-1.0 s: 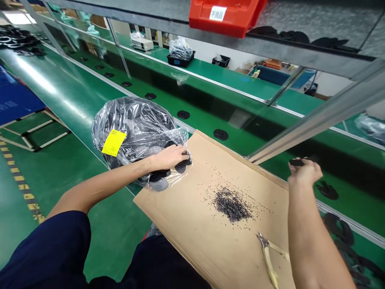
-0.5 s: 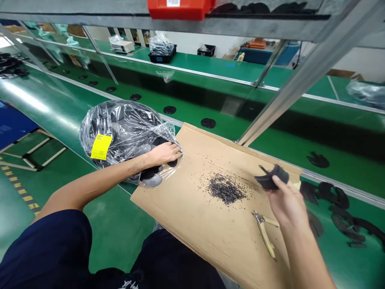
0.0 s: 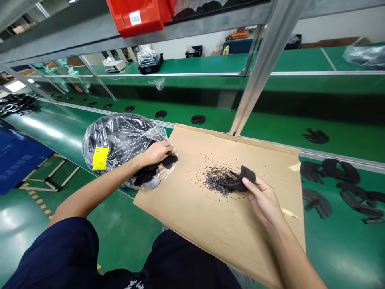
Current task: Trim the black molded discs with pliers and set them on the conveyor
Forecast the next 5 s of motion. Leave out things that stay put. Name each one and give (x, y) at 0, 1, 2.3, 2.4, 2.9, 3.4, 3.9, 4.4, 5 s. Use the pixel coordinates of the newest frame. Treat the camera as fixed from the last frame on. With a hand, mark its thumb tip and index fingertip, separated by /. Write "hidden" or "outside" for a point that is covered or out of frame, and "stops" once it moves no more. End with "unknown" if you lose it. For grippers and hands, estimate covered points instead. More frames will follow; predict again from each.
yellow-handled cutting pliers: (289, 214) (289, 214) (289, 214) (289, 214) (289, 214) (289, 214) (289, 214) (268, 216) (240, 186)
black molded disc: (169, 160) (222, 182) (222, 189) (224, 190) (228, 194) (228, 196) (227, 192) (216, 184) (214, 182)
curved black plastic piece: (241, 179) (236, 185) (231, 191) (232, 192) (232, 196) (232, 197) hidden hidden hidden
left hand: (167, 152)/(169, 153) (221, 175)/(220, 174) (229, 192)/(232, 183) (230, 195)/(233, 184) (229, 194)/(232, 187) (229, 196)/(233, 191) (228, 193)/(237, 186) (224, 190)/(226, 183) (224, 188)/(222, 180)
right hand: (242, 178)/(240, 172) (233, 184)/(232, 180) (228, 191)/(231, 192) (228, 192)/(231, 194) (228, 196)/(230, 195) (228, 197)/(232, 201) (235, 202)/(236, 187) (268, 223)/(270, 203) (236, 193)/(233, 176)

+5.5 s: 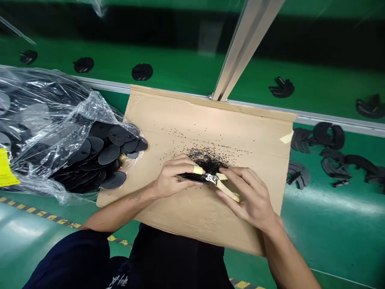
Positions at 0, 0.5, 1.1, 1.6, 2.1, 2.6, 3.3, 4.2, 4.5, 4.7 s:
yellow-handled cutting pliers: (223, 184) (221, 185) (222, 179) (232, 185) (216, 192) (226, 193) (217, 196) (224, 183) (222, 184) (221, 184)
black molded disc: (194, 177) (193, 179) (195, 173) (202, 165) (205, 164) (209, 164) (204, 170) (198, 179) (197, 181) (196, 183)
left hand: (205, 184)/(204, 174) (204, 186)/(203, 177) (207, 179)/(209, 167) (203, 164)/(201, 160) (210, 156)/(206, 153) (203, 151)/(205, 152) (209, 168)/(217, 166) (197, 177)/(200, 173) (198, 179)/(201, 175) (198, 180)/(202, 178)
right hand: (218, 189)/(218, 167) (218, 186)/(215, 170) (218, 179)/(221, 165) (224, 185)/(224, 168) (209, 191)/(207, 177) (223, 192)/(224, 177) (217, 196)/(216, 182) (219, 186)/(219, 167) (217, 187)/(218, 168) (216, 187)/(218, 169)

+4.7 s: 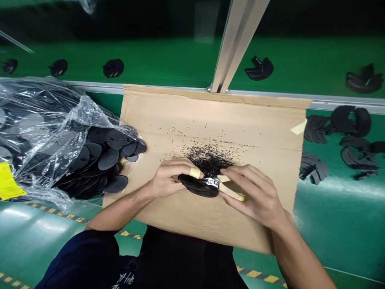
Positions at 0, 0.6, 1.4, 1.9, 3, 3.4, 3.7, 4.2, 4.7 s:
yellow-handled cutting pliers: (225, 185) (222, 187) (227, 171) (256, 183) (261, 187) stops
black molded disc: (198, 185) (198, 188) (203, 176) (181, 140) (151, 71) stops
black molded disc: hidden hidden hidden hidden hidden (133, 143) (121, 162) (163, 176) (213, 181)
curved black plastic piece: (259, 69) (259, 69) (259, 69) (259, 69) (306, 35) (325, 21) (285, 92) (226, 199) (230, 190)
left hand: (199, 182)/(203, 179) (199, 186)/(204, 181) (202, 174)/(209, 164) (173, 115)/(190, 126) (98, 185)/(110, 177) (137, 150)/(139, 148) (127, 158)/(128, 155) (164, 183)/(157, 162) (210, 179)/(212, 166)
right hand: (220, 188)/(220, 169) (220, 186)/(219, 171) (229, 175)/(231, 164) (254, 193)/(258, 177) (229, 54)/(234, 55) outside/(304, 3) unknown

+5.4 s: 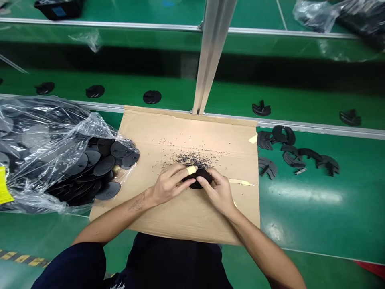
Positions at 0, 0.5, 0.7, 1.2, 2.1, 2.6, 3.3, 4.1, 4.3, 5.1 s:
yellow-handled cutting pliers: (239, 185) (239, 185) (239, 185) (239, 185) (239, 185) (237, 189) (208, 181) (204, 186) (194, 193) (210, 182)
black molded disc: (197, 177) (193, 177) (190, 178) (189, 181) (180, 173) (178, 175) (176, 172) (189, 179) (185, 185) (188, 178)
curved black plastic piece: (203, 177) (199, 176) (194, 179) (191, 181) hidden hidden hidden hidden hidden hidden
left hand: (194, 178)/(197, 168) (195, 181)/(194, 162) (193, 182)/(194, 169) (191, 184)/(194, 174) (188, 176)/(190, 168) (189, 179)/(191, 170) (189, 180)/(188, 172) (188, 182)/(188, 174) (186, 182)/(195, 178) (189, 180)/(191, 175)
right hand: (197, 175)/(199, 177) (197, 178)/(195, 176) (196, 181)/(193, 177) (195, 183)/(190, 179) (213, 191)/(217, 168) (232, 186)/(224, 174) (202, 183)/(202, 169) (199, 184)/(197, 178) (198, 189)/(191, 182) (207, 188)/(205, 167)

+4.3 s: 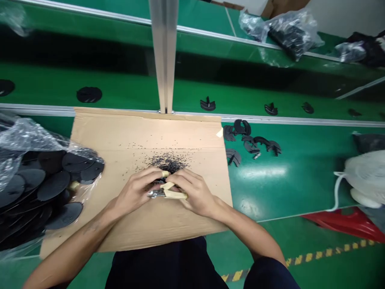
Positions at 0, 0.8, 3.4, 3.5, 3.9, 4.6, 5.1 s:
yellow-handled cutting pliers: (171, 191) (183, 177) (207, 182) stops
black molded disc: (158, 186) (154, 176) (62, 93) stops
black molded disc: hidden hidden (83, 160) (80, 164) (158, 174) (158, 176) (161, 179)
curved black plastic piece: (208, 104) (208, 104) (240, 95) (227, 105) (169, 170) (166, 173) (169, 176)
left hand: (161, 182)/(169, 176) (163, 179)/(166, 173) (78, 158)/(90, 153) (67, 155)/(82, 147) (156, 165)/(157, 157) (154, 167)/(155, 161) (159, 170)/(159, 164)
right hand: (173, 187)/(165, 181) (182, 184)/(179, 164) (251, 74)/(243, 92) (225, 87)/(227, 102) (155, 177)/(157, 165) (159, 176)/(155, 163) (159, 175)/(156, 170)

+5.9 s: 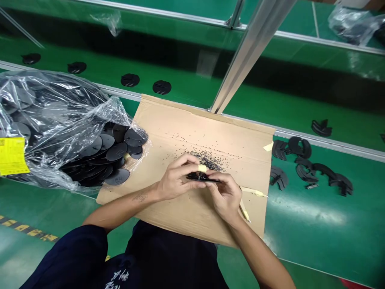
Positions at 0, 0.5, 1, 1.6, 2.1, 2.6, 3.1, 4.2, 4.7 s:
yellow-handled cutting pliers: (246, 198) (246, 198) (246, 198) (246, 198) (241, 198) (225, 186) (222, 184) (218, 191) (235, 191)
black molded disc: (202, 177) (202, 180) (202, 184) (199, 179) (192, 172) (196, 175) (195, 176) (204, 172) (204, 183)
left hand: (206, 185)/(209, 168) (204, 181)/(210, 172) (203, 185)/(207, 177) (206, 185)/(210, 174) (202, 177)/(204, 167) (205, 182)/(206, 173) (204, 184)/(204, 174) (203, 170)/(199, 161) (202, 180)/(208, 177)
right hand: (206, 180)/(207, 177) (206, 180)/(202, 177) (204, 183)/(203, 183) (203, 181)/(202, 174) (240, 204)/(247, 186) (217, 190)/(217, 173) (215, 189)/(213, 171) (210, 194)/(208, 179) (227, 195)/(227, 178)

